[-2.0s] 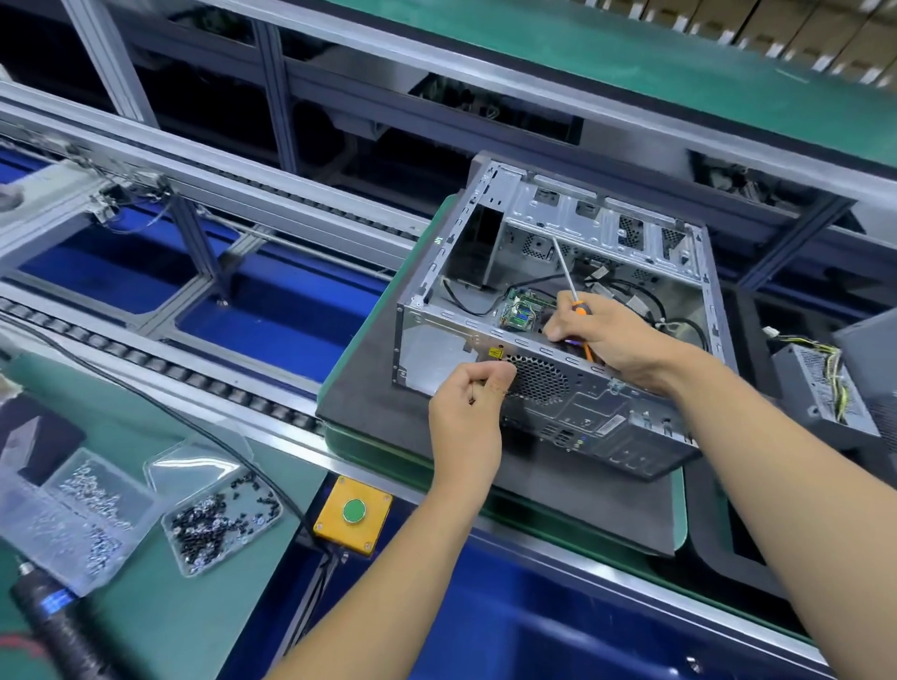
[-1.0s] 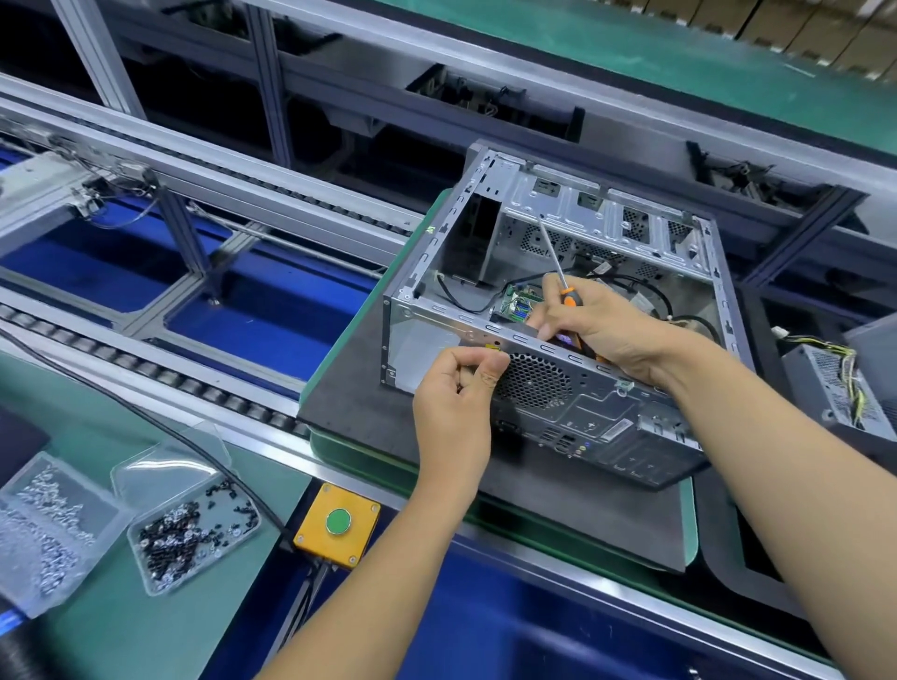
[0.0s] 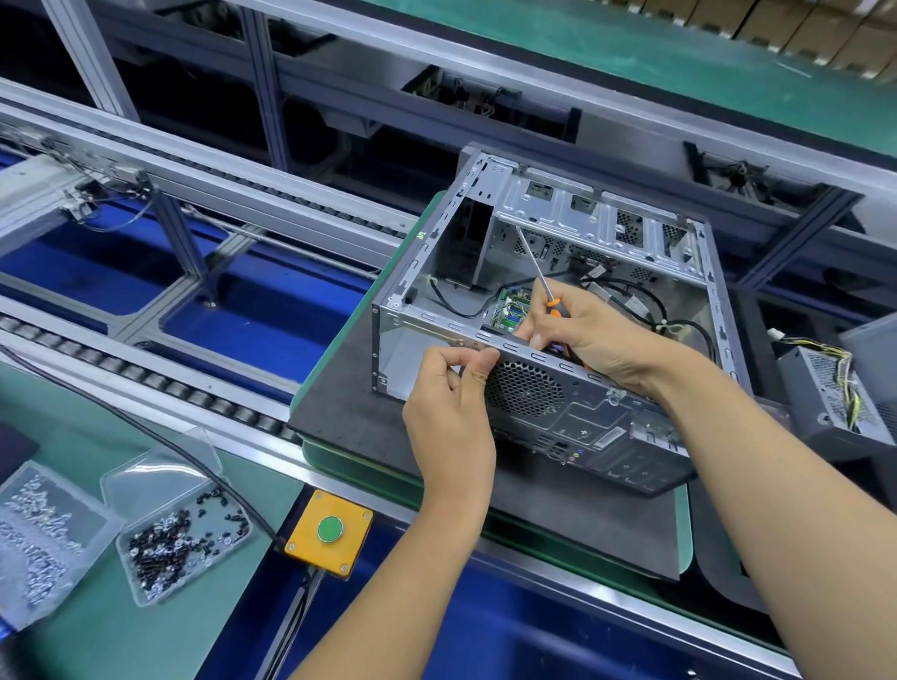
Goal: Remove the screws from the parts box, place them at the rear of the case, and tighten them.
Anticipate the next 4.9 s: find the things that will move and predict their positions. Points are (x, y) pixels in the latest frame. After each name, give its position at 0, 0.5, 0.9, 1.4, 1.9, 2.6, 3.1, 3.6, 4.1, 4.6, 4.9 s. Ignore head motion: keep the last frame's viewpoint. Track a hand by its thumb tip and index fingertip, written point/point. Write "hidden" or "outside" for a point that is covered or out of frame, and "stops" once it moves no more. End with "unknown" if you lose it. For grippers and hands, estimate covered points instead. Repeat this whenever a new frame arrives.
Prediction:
left hand: (488, 343)/(485, 364) (489, 345)/(485, 365) (490, 348)/(483, 366) (492, 345)/(483, 364) (498, 348)/(453, 322) (509, 369)/(485, 332) (497, 370)/(478, 347) (491, 369)/(498, 320) (480, 336)/(496, 331) (444, 449)/(438, 447) (437, 437)/(431, 437)
right hand: (521, 327)/(540, 325) (526, 343)/(498, 334) (525, 337)/(493, 335) (514, 363)/(486, 333) (516, 363)/(486, 334) (519, 372)/(514, 342) (526, 368)/(547, 338) (524, 366)/(553, 333) (525, 369)/(549, 333) (518, 347)/(550, 332) (520, 339)/(551, 331)

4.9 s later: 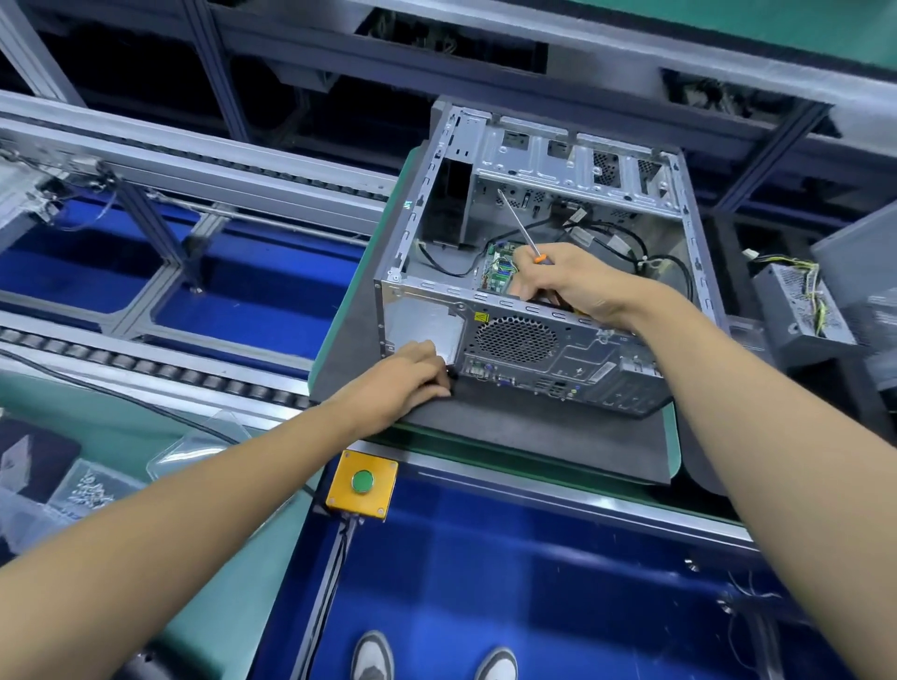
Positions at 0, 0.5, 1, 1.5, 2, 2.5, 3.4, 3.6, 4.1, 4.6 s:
small black screw: hidden (448, 373) (483, 327) (527, 336) (559, 329) (498, 318) (498, 310) (498, 312) (497, 315) hidden
left hand: (446, 390)/(441, 390) (446, 385)/(440, 382) (477, 333)/(463, 327) (527, 343)/(515, 337) (552, 334)/(542, 330) (494, 325)/(491, 322) (497, 308)/(486, 313) (500, 309)/(485, 316) (497, 310)/(480, 310) (498, 314)/(477, 314)
right hand: (513, 293)/(540, 282) (525, 285)/(546, 276) (514, 273)/(540, 277) (512, 268)/(533, 278) (521, 279)/(539, 276) (522, 281)/(541, 276) (522, 300)/(504, 278) (523, 297)/(507, 281) (522, 298)/(511, 284) (524, 298)/(514, 286)

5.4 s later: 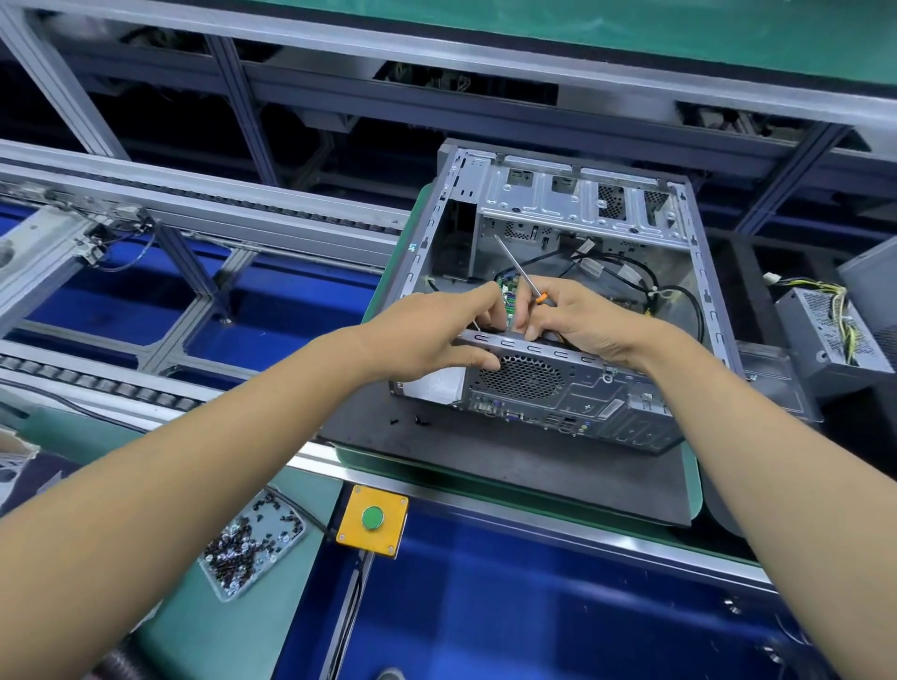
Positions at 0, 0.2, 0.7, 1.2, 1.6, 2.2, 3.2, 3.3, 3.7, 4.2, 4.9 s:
orange and black screwdriver: (537, 293) (542, 290) (630, 231) (515, 449) (512, 440) (512, 441) (530, 427) (532, 421) (540, 411) (538, 413) (531, 404)
left hand: (501, 363)/(495, 324) (499, 362)/(493, 324) (495, 363)/(502, 329) (497, 361)/(508, 344) (476, 358)/(491, 359) (487, 361)/(488, 345) (488, 360)/(501, 351) (483, 358)/(499, 355) (476, 352)/(488, 359) (479, 355)/(483, 357) (485, 351)/(481, 352)
right hand: (525, 335)/(520, 324) (529, 328)/(523, 319) (606, 240)/(600, 244) (521, 460)/(517, 466) (514, 454)/(511, 457) (511, 454)/(508, 456) (531, 434)/(528, 439) (534, 431)/(529, 438) (542, 416)/(533, 430) (541, 417)/(529, 431) (543, 411)/(542, 425)

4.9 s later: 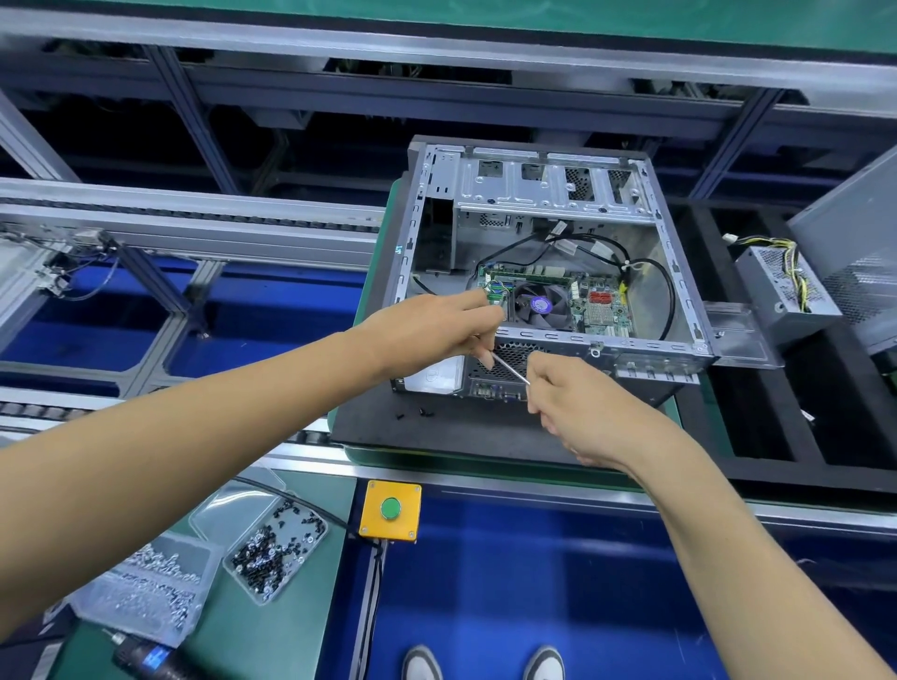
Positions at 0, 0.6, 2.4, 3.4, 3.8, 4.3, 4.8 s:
orange and black screwdriver: (530, 384) (526, 408) (494, 416) (491, 419) (480, 417) stops
left hand: (481, 341)/(478, 343) (478, 340)/(479, 341) (491, 347)/(495, 338) (478, 351)/(482, 348) (475, 351)/(483, 348) (477, 349)/(486, 346) (478, 355)/(506, 307)
right hand: (541, 389)/(541, 402) (523, 411)/(513, 412) (478, 450)/(502, 450) (492, 442)/(476, 449) (482, 439)/(460, 448) (471, 440)/(455, 446) (478, 434)/(468, 448)

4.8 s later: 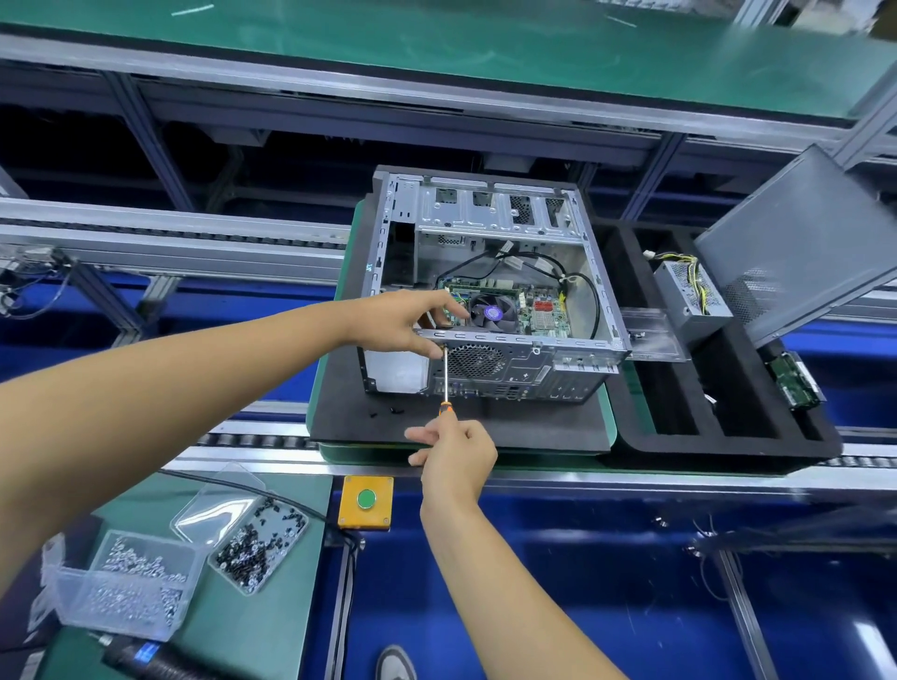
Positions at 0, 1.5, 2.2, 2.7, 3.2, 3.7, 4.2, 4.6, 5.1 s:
orange and black screwdriver: (446, 407) (444, 407) (448, 413) (458, 408) (459, 413) (457, 420) (449, 423) (449, 425) (456, 416)
left hand: (441, 356)/(463, 316) (457, 325)/(469, 330) (460, 324)/(472, 330) (460, 329)/(470, 333) (476, 334)/(473, 338) (455, 371)/(476, 342) (452, 372)/(459, 374) (455, 369)/(469, 359) (451, 372)/(454, 373)
right hand: (443, 422)/(435, 434) (447, 422)/(426, 431) (436, 411)/(426, 421) (453, 431)/(460, 434) (453, 429)/(446, 434) (440, 435)/(449, 430) (435, 423)/(430, 431) (433, 432)/(430, 432) (452, 434)/(444, 438)

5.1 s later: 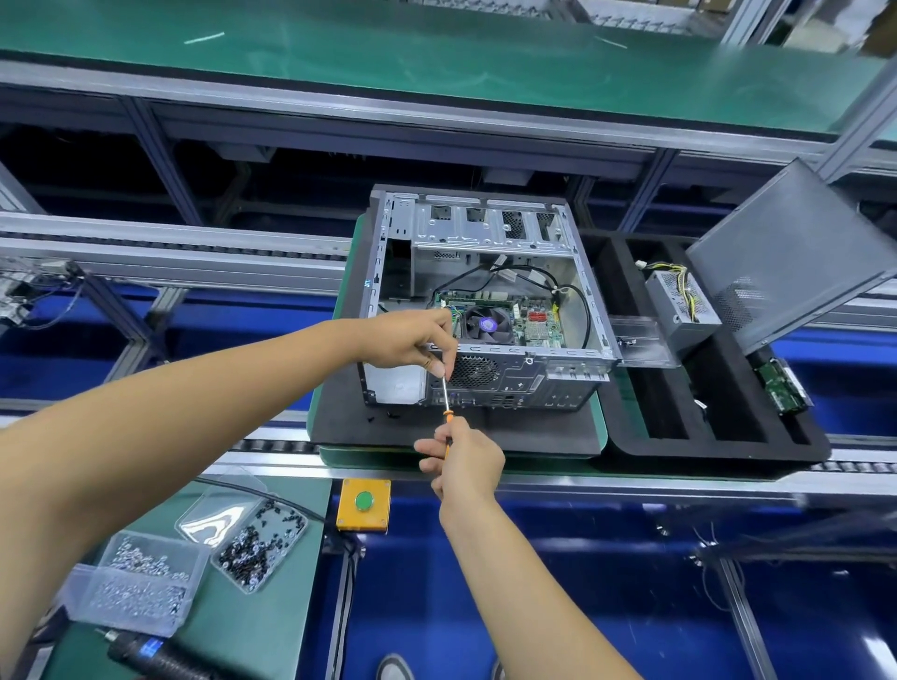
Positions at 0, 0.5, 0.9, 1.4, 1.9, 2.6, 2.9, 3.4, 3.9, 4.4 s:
left hand: (444, 376)/(447, 377) (447, 375)/(452, 377) (450, 375)/(461, 371) (436, 373)/(452, 337) (439, 338)/(461, 336) (455, 337)/(461, 329) (455, 334)/(465, 327) (453, 334)/(456, 328) (450, 337)/(469, 336) (453, 337)/(466, 339)
right hand: (444, 435)/(436, 439) (456, 424)/(460, 438) (456, 421)/(454, 437) (452, 421)/(452, 436) (451, 423)/(454, 438) (451, 419)/(453, 432) (452, 423)/(453, 434) (453, 429)/(447, 436) (454, 430)/(447, 437) (441, 439)/(440, 439)

